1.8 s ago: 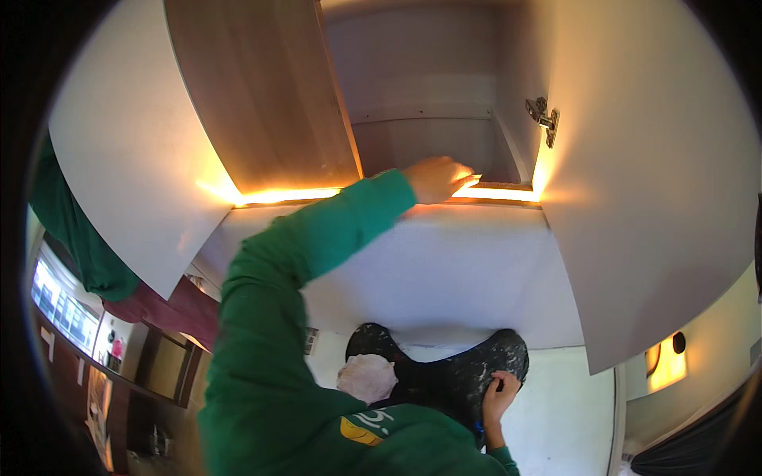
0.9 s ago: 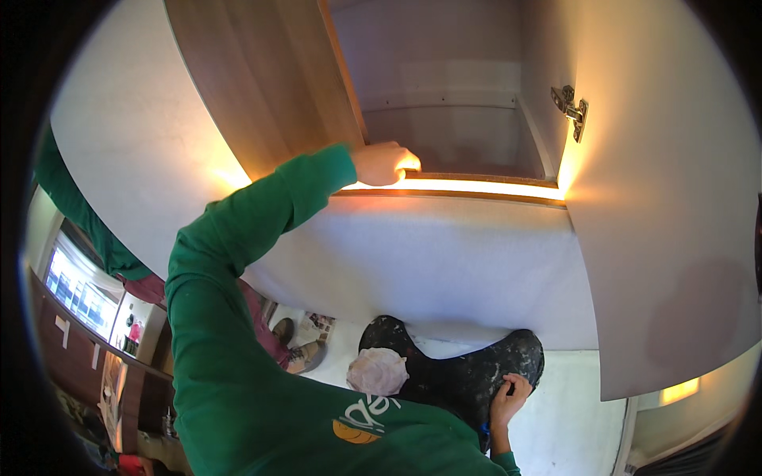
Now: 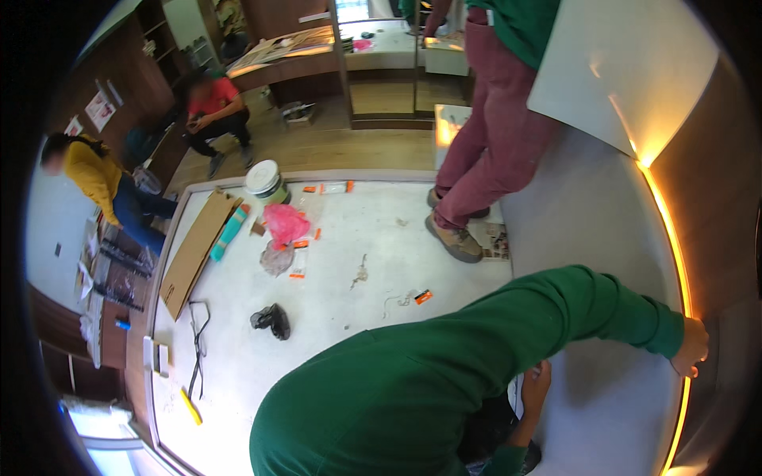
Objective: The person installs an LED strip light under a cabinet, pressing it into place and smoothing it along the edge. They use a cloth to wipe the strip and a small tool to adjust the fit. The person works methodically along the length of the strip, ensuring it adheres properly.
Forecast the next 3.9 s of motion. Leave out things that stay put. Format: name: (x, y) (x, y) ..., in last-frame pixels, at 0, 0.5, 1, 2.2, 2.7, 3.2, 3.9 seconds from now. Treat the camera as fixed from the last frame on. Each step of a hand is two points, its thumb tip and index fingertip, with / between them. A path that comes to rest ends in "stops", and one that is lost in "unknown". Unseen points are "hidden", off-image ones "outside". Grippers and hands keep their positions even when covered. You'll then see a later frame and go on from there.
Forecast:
crumpled white cloth: (467, 324) (467, 324) (447, 327) (495, 463) (496, 456) stops
small flat scraper blade: hidden hidden hidden (692, 350) (687, 391) (684, 401) (672, 455)
left hand: (691, 374)/(687, 359) (688, 377)/(684, 360) (687, 389)/(681, 373) (685, 352)/(693, 346) (688, 391)/(682, 387) (684, 401)/(681, 398) (676, 443)/(671, 442)
right hand: (529, 362)/(535, 355) (456, 376)/(459, 364) (462, 378)/(465, 368) outside/(522, 470) stops

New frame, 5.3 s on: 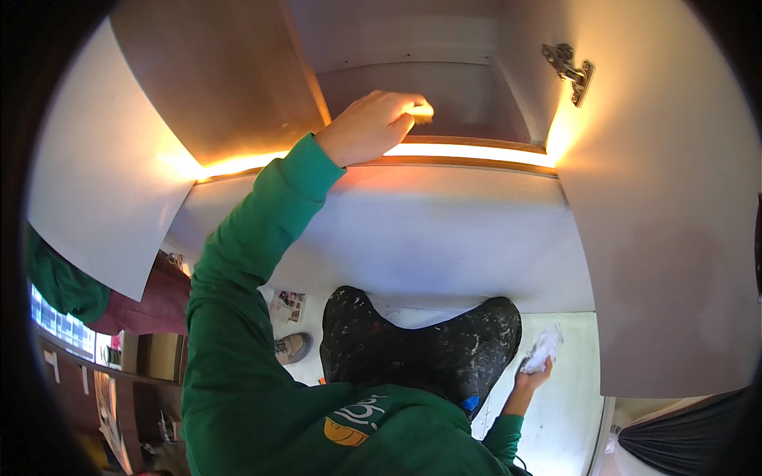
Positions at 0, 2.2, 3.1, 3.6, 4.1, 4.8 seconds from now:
crumpled white cloth: (543, 349) hidden hidden hidden hidden (497, 397)
small flat scraper blade: (420, 117) hidden (532, 71) (524, 69) (508, 72) (531, 143)
left hand: (403, 118)/(424, 114) (462, 105)/(456, 108) (533, 112)/(545, 128) (522, 121)/(531, 129) (433, 130)/(432, 121) (285, 164)/(279, 155)

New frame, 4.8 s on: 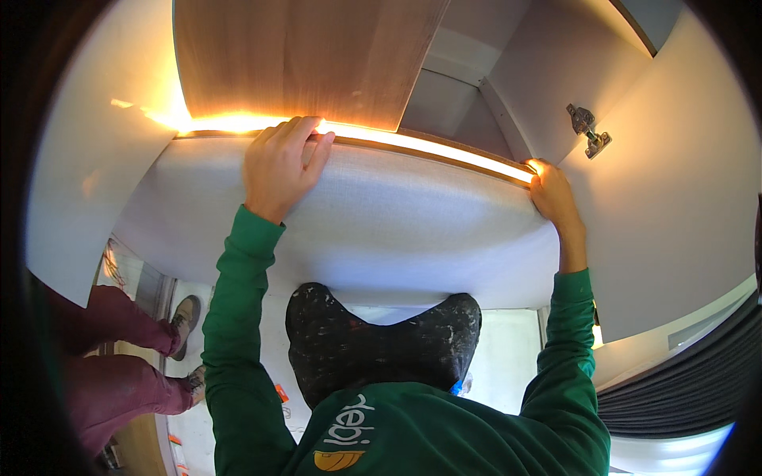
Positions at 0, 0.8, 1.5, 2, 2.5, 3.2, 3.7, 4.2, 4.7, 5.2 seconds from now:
small flat scraper blade: (530, 168) hidden hidden hidden hidden (494, 151) (449, 135) (432, 131) (469, 142) hidden
left hand: (328, 136)/(318, 123) (322, 130)/(317, 126) (313, 130)/(311, 129) (308, 129)/(308, 128) (304, 132)/(307, 130) (304, 133)/(309, 130) (307, 134)/(309, 134) (309, 133)/(306, 137) (303, 133)/(309, 133) (301, 130)/(306, 129)
right hand: (535, 174)/(528, 163) (487, 155)/(480, 142) (498, 167)/(498, 152) (509, 167)/(511, 170) (491, 165)/(492, 165) (487, 156)/(480, 140) (456, 142)/(448, 131) (442, 137)/(426, 127) (475, 147)/(466, 137) (509, 162)/(509, 165)

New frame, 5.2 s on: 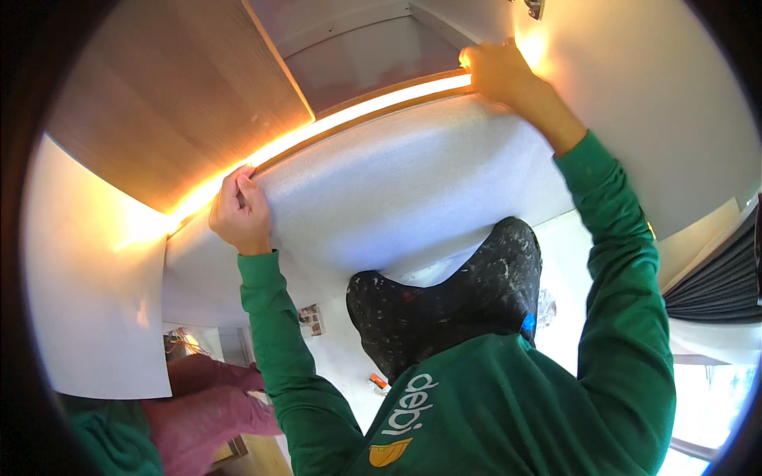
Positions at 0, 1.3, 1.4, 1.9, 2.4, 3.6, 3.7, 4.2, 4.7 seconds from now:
small flat scraper blade: hidden hidden hidden hidden (542, 113) (546, 178) (509, 131) (498, 68) (494, 67)
left hand: (242, 174)/(248, 168) (240, 175)/(246, 169) (240, 175)/(246, 169) (240, 179)/(246, 171) (370, 127)/(367, 104) (537, 183)/(546, 148) (515, 140)/(522, 107) (494, 74)/(489, 64) (483, 70)/(479, 64)
right hand: (462, 71)/(464, 74) (449, 74)/(454, 76) (409, 86)/(414, 86) (375, 99)/(374, 97) (536, 111)/(520, 76) (544, 189)/(543, 164) (542, 185)/(542, 162) (513, 254)/(512, 250) (512, 254)/(511, 252)

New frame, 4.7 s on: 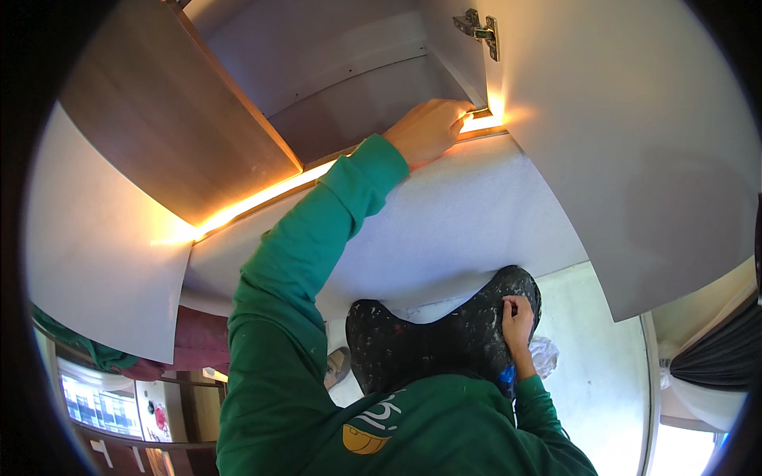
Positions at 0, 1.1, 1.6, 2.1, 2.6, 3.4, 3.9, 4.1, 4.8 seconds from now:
left hand: (463, 119)/(466, 111) (419, 123)/(410, 135) (387, 128)/(380, 137) (384, 128)/(377, 127) (376, 133)/(370, 137) (376, 129)/(368, 134) (379, 124)/(371, 132) (380, 123)/(374, 129) (384, 116)/(378, 119)
right hand: (508, 303)/(507, 301) (518, 292)/(518, 289) (452, 232)/(457, 218) unknown

